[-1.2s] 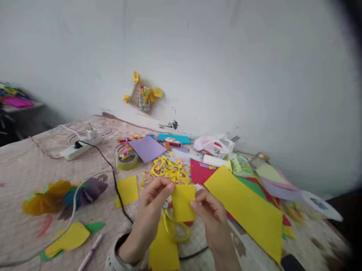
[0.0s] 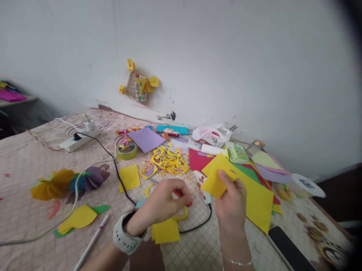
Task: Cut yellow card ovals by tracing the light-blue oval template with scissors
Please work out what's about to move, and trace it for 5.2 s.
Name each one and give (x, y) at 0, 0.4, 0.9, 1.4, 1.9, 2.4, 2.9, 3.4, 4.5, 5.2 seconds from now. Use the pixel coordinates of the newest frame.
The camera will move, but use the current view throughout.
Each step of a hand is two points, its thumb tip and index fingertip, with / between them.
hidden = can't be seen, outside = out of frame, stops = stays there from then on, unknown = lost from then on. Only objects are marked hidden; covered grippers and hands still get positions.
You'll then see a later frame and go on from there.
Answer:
small yellow card piece: (218, 175) (181, 182) (156, 156) (172, 163) (185, 168) (192, 188) (194, 193) (192, 194) (200, 185) (200, 183)
light-blue oval template: (141, 203) (141, 203) (142, 211) (185, 181) (188, 178) (193, 192) (193, 195) (191, 196) (200, 186) (202, 185)
left hand: (190, 198)/(189, 204) (175, 177)/(172, 182) (149, 156)/(146, 159) (167, 165)/(164, 168) (181, 177)/(177, 181) (187, 184)/(180, 189) (185, 182)/(179, 186) (184, 181)/(179, 187) (192, 186)/(185, 191) (194, 187)/(185, 192)
right hand: (218, 171)/(221, 172) (183, 177)/(180, 176) (141, 220)/(139, 210) (189, 177)/(189, 179) (186, 178)/(189, 185) (190, 179)/(188, 179) (189, 181)/(186, 180) (187, 182)/(185, 181) (199, 175)/(197, 173) (194, 177)/(193, 181)

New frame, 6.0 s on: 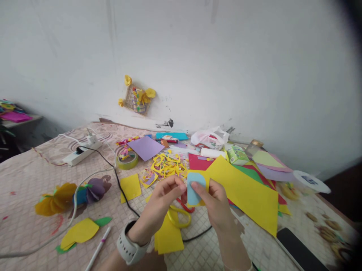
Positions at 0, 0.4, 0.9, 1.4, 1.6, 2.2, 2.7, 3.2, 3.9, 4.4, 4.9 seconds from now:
small yellow card piece: (197, 187) (193, 193) (194, 194) (206, 186) (207, 184) (200, 188) (193, 192) (188, 191) (187, 190) (184, 189) (180, 188)
light-blue oval template: (196, 189) (192, 193) (192, 195) (204, 187) (205, 186) (197, 189) (191, 193) (186, 192) (186, 193) (183, 192) (179, 191)
left hand: (187, 185)/(185, 195) (185, 184)/(181, 190) (184, 182)/(181, 189) (198, 198)/(193, 202) (197, 200)/(194, 203) (192, 194)/(185, 201) (186, 187)/(181, 191) (181, 183)/(175, 189) (178, 182)/(173, 187) (183, 187)/(174, 191) (188, 190)/(186, 187)
right hand: (191, 182)/(191, 186) (187, 185)/(184, 190) (187, 187)/(186, 195) (198, 180)/(200, 191) (200, 178)/(202, 189) (193, 181)/(194, 188) (186, 186)/(185, 191) (182, 188)/(179, 182) (179, 193)/(175, 190) (179, 194)/(177, 191) (186, 189)/(192, 197)

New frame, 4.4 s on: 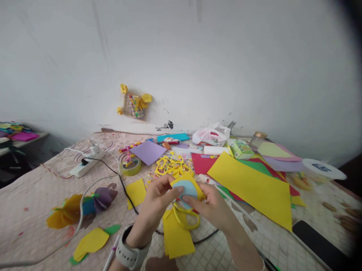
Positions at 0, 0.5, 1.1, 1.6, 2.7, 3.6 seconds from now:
small yellow card piece: (187, 190) (183, 189) (183, 189) (148, 171) (137, 173) (148, 178)
light-blue oval template: (186, 193) (182, 193) (183, 192) (151, 173) (141, 175) (151, 180)
scissors with red and yellow handles: (183, 209) (183, 209) (183, 209) (178, 204) (183, 186) (177, 199)
left hand: (185, 188)/(177, 192) (190, 191)/(189, 188) (192, 196)/(191, 195) (160, 171)/(159, 168) (150, 169)/(149, 168) (157, 174)/(158, 182)
right hand: (182, 196)/(181, 193) (190, 190)/(196, 198) (191, 187)/(199, 195) (181, 202)/(184, 200) (181, 188)/(185, 186) (154, 214)/(153, 202)

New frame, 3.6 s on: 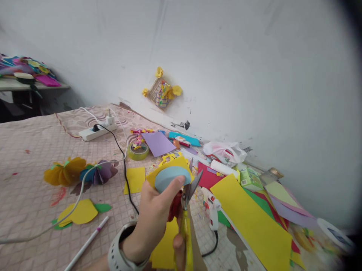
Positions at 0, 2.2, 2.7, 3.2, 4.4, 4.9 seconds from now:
left hand: (182, 176)/(179, 184) (184, 178)/(178, 195) (185, 182)/(179, 193) (184, 178)/(181, 188) (182, 174)/(182, 180) (181, 171)/(182, 171)

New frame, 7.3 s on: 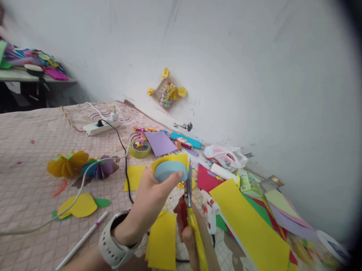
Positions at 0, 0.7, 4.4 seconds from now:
left hand: (183, 170)/(183, 169) (182, 170)/(181, 172) (186, 177)/(186, 174)
right hand: (174, 228)/(171, 215) (181, 230)/(173, 219) unknown

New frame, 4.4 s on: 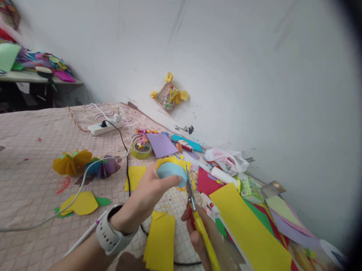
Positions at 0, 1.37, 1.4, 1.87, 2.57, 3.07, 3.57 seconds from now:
small yellow card piece: (172, 172) (197, 205) (199, 207) (203, 204) (162, 153) (158, 153) (161, 154)
light-blue oval template: (172, 175) (195, 207) (197, 210) (201, 206) (160, 157) stops
scissors with red and yellow handles: hidden (241, 213) (240, 213) (235, 209) (184, 208) (179, 210) (179, 211)
left hand: (186, 177)/(186, 175) (206, 218)/(205, 217) (207, 220)/(205, 220) (208, 217)/(211, 219) (173, 160)/(172, 156) (169, 157)/(170, 156) (172, 159)/(173, 157)

